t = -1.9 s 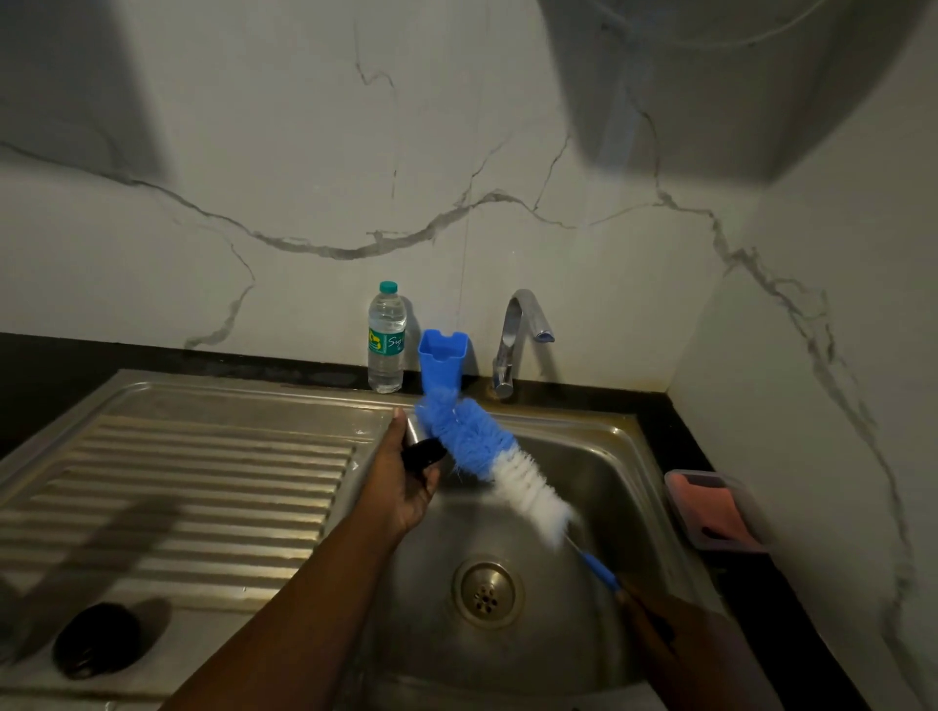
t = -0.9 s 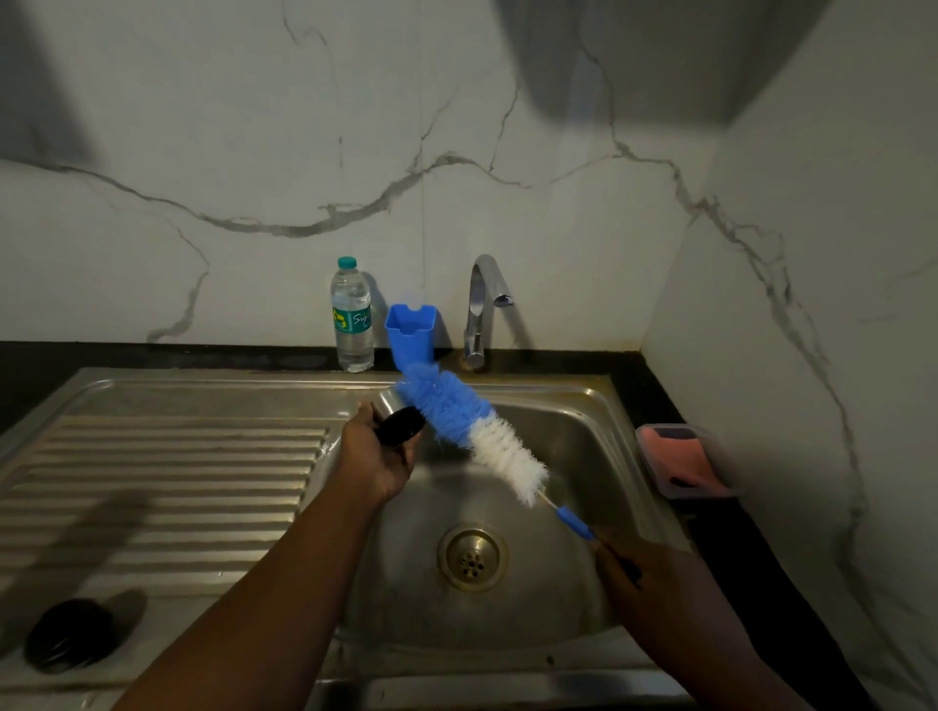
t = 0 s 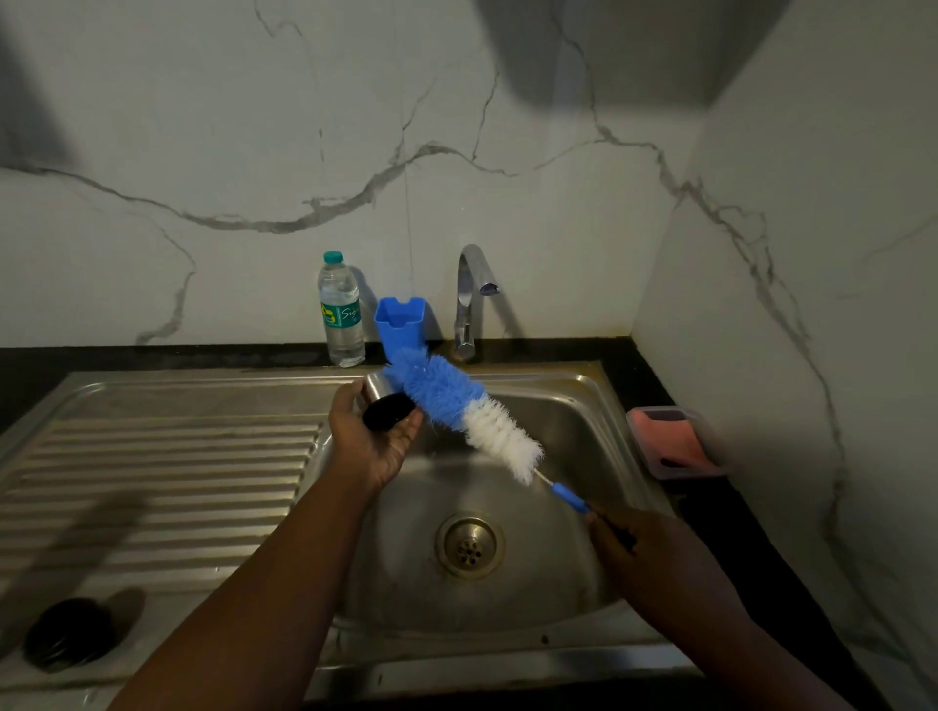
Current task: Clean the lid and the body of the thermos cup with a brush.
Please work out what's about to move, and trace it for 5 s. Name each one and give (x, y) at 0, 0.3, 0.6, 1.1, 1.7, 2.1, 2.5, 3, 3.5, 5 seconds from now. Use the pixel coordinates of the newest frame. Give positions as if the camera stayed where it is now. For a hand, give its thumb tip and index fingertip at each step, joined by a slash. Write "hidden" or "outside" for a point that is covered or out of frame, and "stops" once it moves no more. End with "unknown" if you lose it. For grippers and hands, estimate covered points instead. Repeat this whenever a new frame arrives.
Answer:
blue and white bottle brush: (503, 438) (508, 441) (505, 435) (512, 439) (507, 449) (518, 448) (517, 459) (510, 454) (527, 444) (483, 453)
steel thermos lid: (385, 400) (391, 398) (389, 395) (393, 395) (389, 396) (405, 397) (389, 422) (393, 421) (392, 401) (403, 401)
left hand: (371, 377)/(400, 384) (383, 371)/(404, 387) (382, 366)/(407, 374) (387, 375)/(412, 388) (384, 372)/(412, 387) (390, 380)/(416, 390) (427, 445)/(394, 393) (430, 443)/(401, 391) (420, 399)/(402, 402) (405, 380)/(416, 390)
right hand: (587, 516)/(568, 518) (591, 521)/(574, 541) (593, 512)/(584, 540) (598, 519)/(578, 532) (596, 536)/(581, 553) (599, 538)/(584, 554) (622, 532)/(609, 542) (609, 530)/(592, 544) (615, 523)/(597, 533) (570, 514)/(562, 536)

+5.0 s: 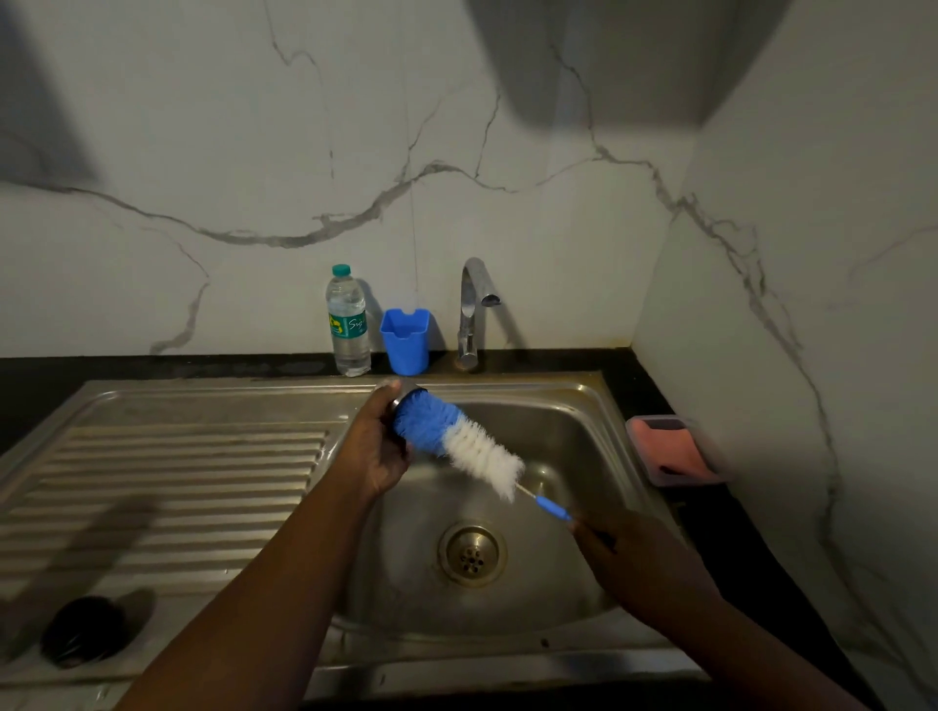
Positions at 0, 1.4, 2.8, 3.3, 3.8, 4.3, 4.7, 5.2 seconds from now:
blue and white bottle brush: (484, 457) (464, 478) (339, 548) (372, 527) (441, 462) (501, 452) (492, 460) (483, 456)
steel thermos lid: (407, 409) (353, 421) (89, 698) (166, 598) stops
black thermos stopper: (84, 630) (84, 630) (84, 630) (90, 597) (315, 428) (395, 415) (388, 421) (380, 417)
left hand: (409, 387)/(420, 398) (359, 403)/(365, 406) (239, 597)/(171, 547) (130, 601)/(52, 602) (333, 429)/(318, 414) (385, 407)/(399, 401) (379, 385)/(400, 383) (362, 398)/(392, 396)
right hand: (569, 517)/(560, 539) (570, 545)/(545, 560) (446, 560)/(458, 587) (473, 551)/(469, 572) (538, 536)/(528, 545) (584, 534)/(573, 535) (585, 534)/(565, 516) (570, 520)/(554, 515)

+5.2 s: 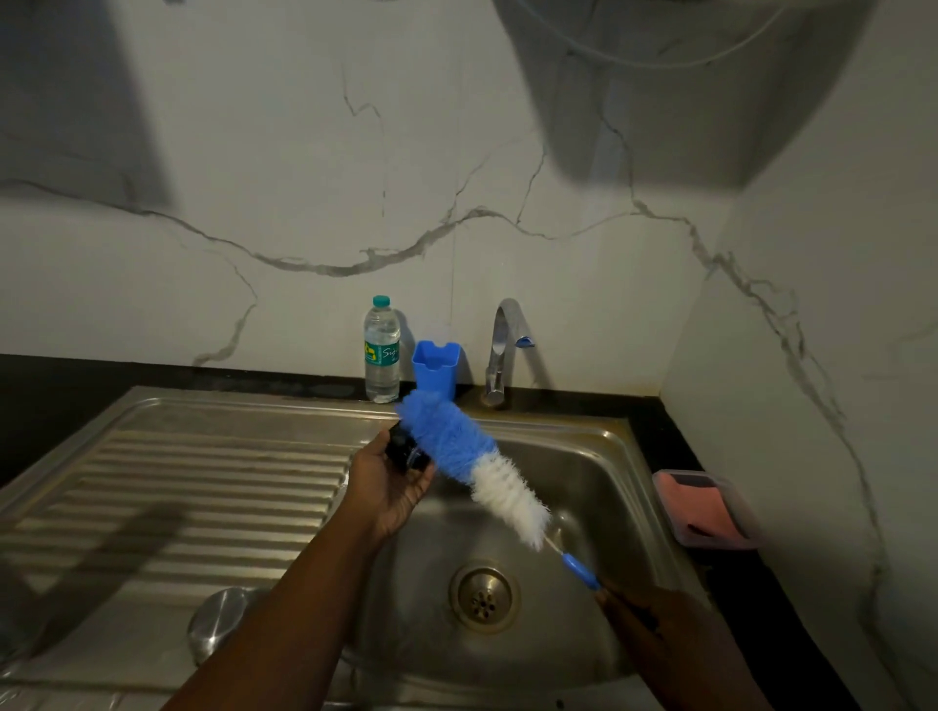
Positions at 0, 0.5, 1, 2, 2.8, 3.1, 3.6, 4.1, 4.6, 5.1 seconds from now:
black thermos stopper: (407, 447) (411, 438) (394, 451) (389, 447) (388, 444) (391, 442) (390, 451) (398, 436) (399, 440) (398, 459)
left hand: (392, 427)/(421, 428) (401, 414)/(419, 419) (392, 415)/(413, 419) (431, 463)/(401, 423) (416, 450)/(389, 435) (381, 421)/(411, 437) (400, 422)/(420, 423) (385, 425)/(416, 429) (384, 429)/(415, 433) (401, 434)/(412, 435)
right hand: (595, 574)/(579, 567) (594, 556)/(584, 533) (574, 572)/(557, 550) (598, 566)/(582, 553) (608, 558)/(593, 545) (594, 561)/(594, 585) (580, 571)/(576, 586) (561, 595)/(563, 585) (561, 651)/(552, 593) (566, 613)/(562, 602)

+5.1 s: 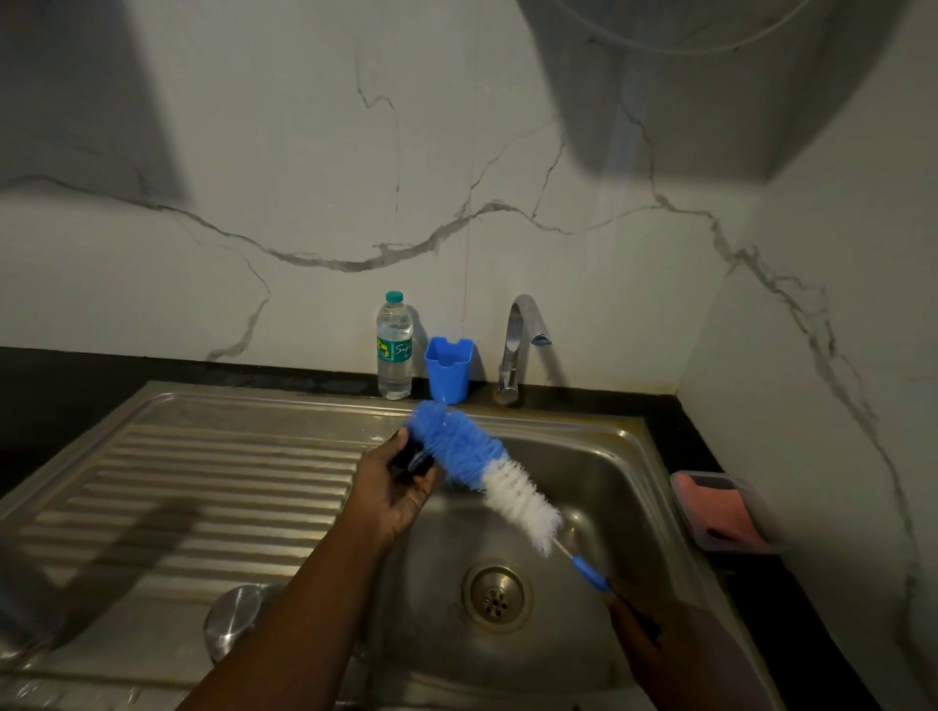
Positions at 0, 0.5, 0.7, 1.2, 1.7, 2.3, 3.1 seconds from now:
blue and white bottle brush: (520, 501) (525, 502) (523, 504) (535, 504) (528, 501) (426, 514) (286, 568)
black thermos stopper: (412, 457) (409, 450) (415, 459) (425, 458) (418, 461) (296, 467) (131, 620)
left hand: (416, 432)/(426, 433) (394, 436)/(420, 431) (417, 429)/(435, 431) (419, 440)/(430, 431) (417, 439)/(427, 442) (294, 446)/(310, 456) (179, 619)/(110, 613)
right hand: (585, 618)/(581, 608) (609, 579)/(601, 584) (598, 568)/(604, 593) (615, 572)/(609, 607) (583, 625)/(590, 584) (513, 571)/(494, 564) (362, 619)/(379, 600)

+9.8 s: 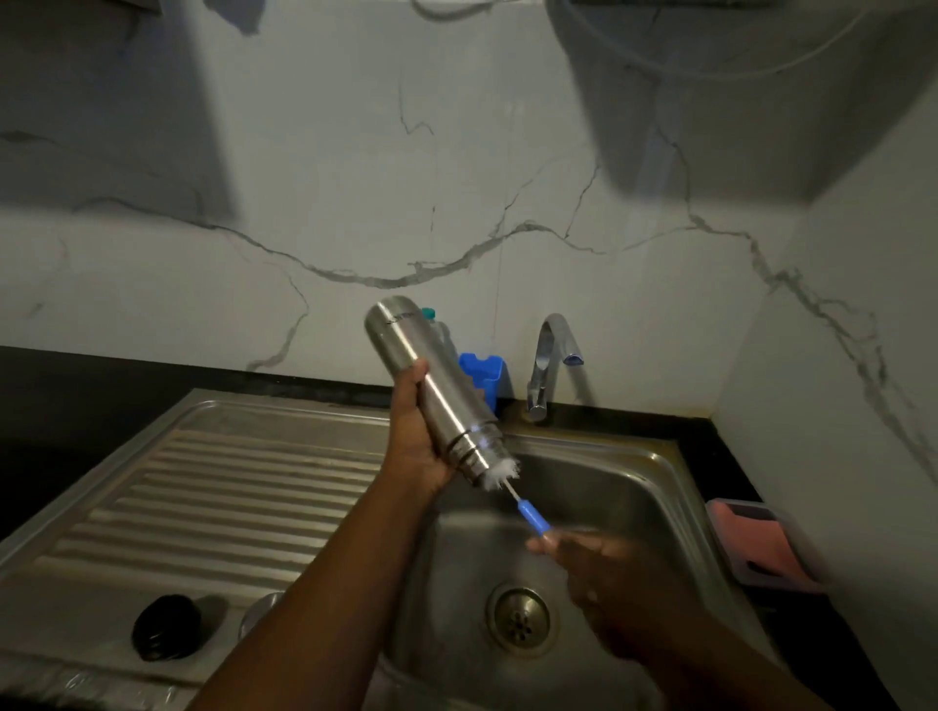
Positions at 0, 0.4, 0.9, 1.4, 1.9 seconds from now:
blue and white bottle brush: (504, 478) (533, 525) (511, 496) (527, 505) (528, 529)
steel thermos body: (435, 390) (447, 451) (434, 413) (400, 440) (446, 446)
left hand: (434, 364)/(458, 382) (461, 421)/(446, 446) (427, 384)/(452, 400) (410, 404)/(413, 435) (460, 419)/(464, 445)
right hand: (548, 531)/(529, 558) (553, 599)/(560, 603) (553, 552)/(535, 571) (637, 559)/(599, 549) (537, 543)/(551, 577)

